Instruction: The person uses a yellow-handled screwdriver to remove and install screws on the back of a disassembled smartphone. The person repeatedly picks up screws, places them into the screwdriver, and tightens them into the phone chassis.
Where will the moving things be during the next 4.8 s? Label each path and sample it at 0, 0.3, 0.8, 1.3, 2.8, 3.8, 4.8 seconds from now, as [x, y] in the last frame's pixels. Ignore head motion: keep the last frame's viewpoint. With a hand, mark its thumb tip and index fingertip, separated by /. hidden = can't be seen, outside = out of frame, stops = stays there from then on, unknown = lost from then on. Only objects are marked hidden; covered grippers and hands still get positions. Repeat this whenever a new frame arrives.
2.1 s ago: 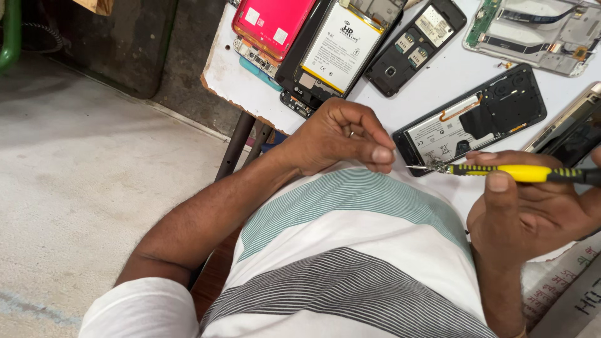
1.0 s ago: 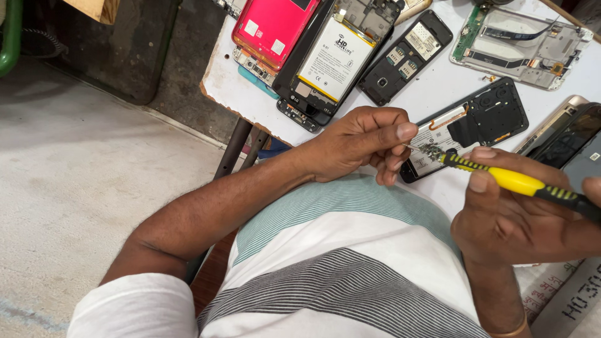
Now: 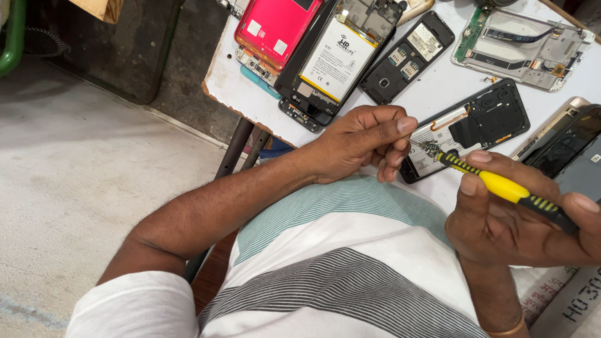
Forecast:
yellow and black screwdriver: [498, 184] [492, 185] [523, 180] [466, 176] [437, 169] [442, 161] [436, 159]
left hand: [406, 120]/[396, 150] [406, 120]/[396, 150] [386, 108]/[390, 141] [331, 135]/[322, 132] [356, 155]/[362, 139] [393, 152]/[391, 134] [389, 152]/[391, 136]
right hand: [472, 169]/[562, 192] [468, 171]/[557, 196] [487, 173]/[573, 183] [449, 175]/[509, 171] [427, 171]/[464, 156] [419, 158]/[468, 145] [405, 159]/[451, 144]

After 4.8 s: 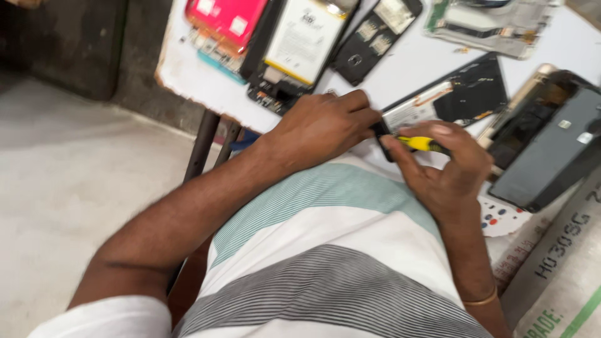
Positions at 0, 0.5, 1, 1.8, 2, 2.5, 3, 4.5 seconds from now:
yellow and black screwdriver: [419, 144] hidden hidden hidden hidden hidden [454, 133] [488, 150]
left hand: [371, 137]/[372, 120] [374, 136]/[382, 116] [374, 136]/[388, 116] [376, 139]/[390, 117] [378, 139]/[388, 117] [381, 138]/[388, 117] [380, 141]/[386, 121] [431, 163]/[440, 145]
right hand: [387, 145]/[434, 128] [397, 148]/[425, 138] [403, 149]/[431, 138] [406, 155]/[437, 146] [401, 145]/[443, 138] [405, 147]/[443, 137] [414, 136]/[489, 117] [485, 147]/[527, 132]

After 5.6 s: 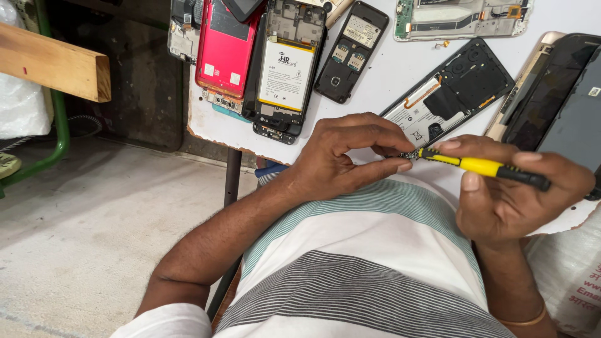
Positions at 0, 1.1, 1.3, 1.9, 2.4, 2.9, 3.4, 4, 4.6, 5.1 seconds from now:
yellow and black screwdriver: [477, 165] [541, 149] [543, 150] [525, 165] [491, 175] [549, 84] [518, 73] [555, 113] [556, 141] [562, 142]
left hand: [403, 170]/[410, 149] [381, 144]/[383, 133] [385, 151]/[390, 142] [392, 157]/[392, 147] [389, 160]/[378, 155] [377, 135]/[375, 115] [373, 135]/[381, 105] [413, 125]/[411, 93] [414, 132]/[424, 123] [414, 127]/[431, 126]
right hand: [471, 167]/[513, 153] [538, 160]/[519, 154] [541, 161]/[521, 161] [522, 168]/[533, 154] [476, 177]/[558, 168] [530, 102]/outside [504, 84]/[572, 57] [543, 119]/outside [545, 146]/outside [548, 144]/outside

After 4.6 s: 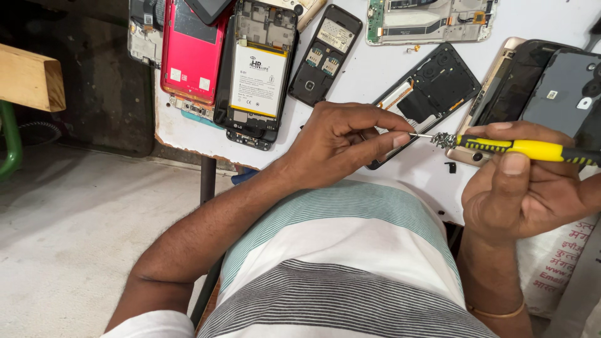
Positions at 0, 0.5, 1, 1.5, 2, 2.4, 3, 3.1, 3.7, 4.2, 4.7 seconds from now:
yellow and black screwdriver: [532, 149] [538, 151] [519, 86] [492, 87] [530, 110] [534, 129] [538, 141] [542, 144] [537, 150] [524, 161] [528, 159]
left hand: [398, 142]/[408, 132] [398, 137]/[414, 134] [374, 136]/[376, 113] [372, 136]/[375, 114] [402, 132]/[397, 103] [406, 149]/[407, 129] [405, 146]/[411, 135] [405, 148]/[412, 137] [403, 148]/[411, 139] [403, 146]/[411, 136] [404, 145]/[414, 133]
right hand: [522, 155]/[593, 149] [525, 153]/[587, 150] [498, 92]/[554, 81] [480, 87]/[544, 72] [509, 119]/[579, 107] [520, 138]/[562, 127] [519, 142]/[526, 131] [523, 145]/[524, 134] [518, 147]/[515, 136] [496, 154]/[549, 150] [499, 149]/[567, 162]

